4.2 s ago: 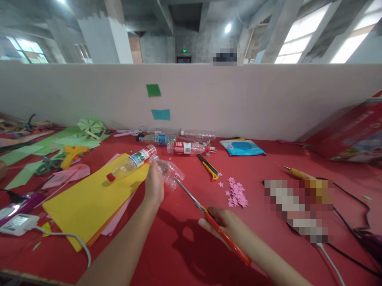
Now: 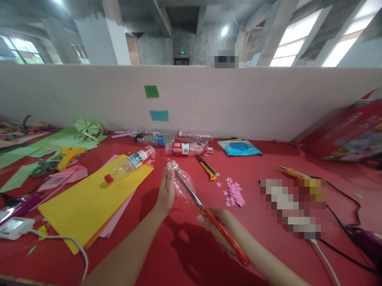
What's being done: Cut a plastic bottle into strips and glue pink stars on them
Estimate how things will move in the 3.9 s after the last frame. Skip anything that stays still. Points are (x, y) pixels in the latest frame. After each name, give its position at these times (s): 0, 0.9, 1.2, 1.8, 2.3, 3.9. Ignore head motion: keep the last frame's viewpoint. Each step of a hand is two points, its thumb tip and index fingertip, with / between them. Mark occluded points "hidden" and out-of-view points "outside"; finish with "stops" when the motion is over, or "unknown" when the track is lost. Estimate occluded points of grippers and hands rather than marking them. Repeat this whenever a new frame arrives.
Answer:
clear plastic bottle top section: hidden (161, 170) (166, 172) (169, 173) (168, 172) hidden

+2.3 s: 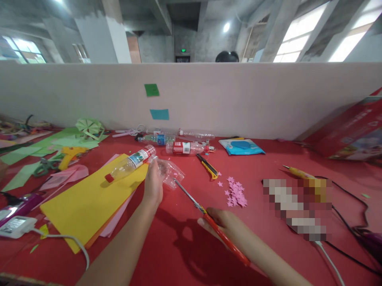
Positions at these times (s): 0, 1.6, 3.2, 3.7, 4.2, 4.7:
clear plastic bottle top section: (168, 172) hidden (181, 180) (182, 181) stops

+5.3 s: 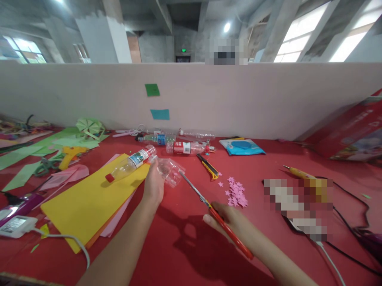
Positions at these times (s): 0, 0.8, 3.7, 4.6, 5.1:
clear plastic bottle top section: (168, 170) (171, 172) (178, 177) (184, 182) hidden
left hand: (156, 158)/(162, 160) (159, 160)/(165, 162) (165, 166)/(172, 163) (172, 169)/(179, 165) unknown
right hand: (201, 218)/(219, 222) (200, 219)/(218, 227) (197, 220)/(212, 228) stops

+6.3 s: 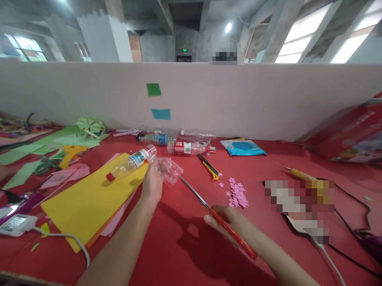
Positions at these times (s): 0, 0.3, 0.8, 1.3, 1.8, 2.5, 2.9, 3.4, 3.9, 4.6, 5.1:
clear plastic bottle top section: (167, 169) (168, 169) (171, 171) (170, 171) (170, 170) (170, 171) (169, 170) (171, 171) (171, 171) (175, 174) (178, 176)
left hand: (158, 159)/(161, 160) (158, 160)/(161, 161) (161, 160)/(164, 162) (161, 161)/(164, 161) (161, 161)/(163, 161) (161, 161)/(164, 161) (161, 160)/(164, 161) (163, 161)/(165, 161) (163, 161)/(164, 161) (168, 165)/(167, 163) (170, 166)/(170, 163)
right hand: (202, 220)/(221, 227) (199, 222)/(218, 231) stops

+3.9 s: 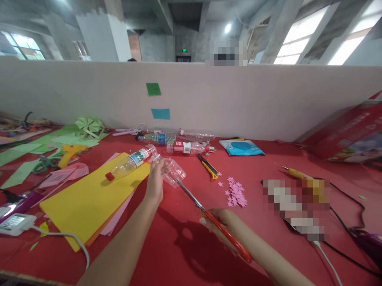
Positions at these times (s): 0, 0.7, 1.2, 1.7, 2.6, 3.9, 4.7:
clear plastic bottle top section: (170, 170) (174, 173) (178, 176) (178, 176) (180, 177) (187, 180) (187, 180)
left hand: (163, 161)/(164, 160) (167, 164)/(166, 162) (169, 165)/(170, 163) (167, 165)/(171, 162) (168, 166)/(173, 161) (173, 171)/(180, 166) (173, 169)/(181, 166)
right hand: (198, 220)/(213, 230) (199, 219)/(214, 229) (198, 221)/(215, 228) (198, 218)/(212, 229) (197, 218)/(210, 227) (197, 210)/(207, 227) (197, 213)/(208, 228)

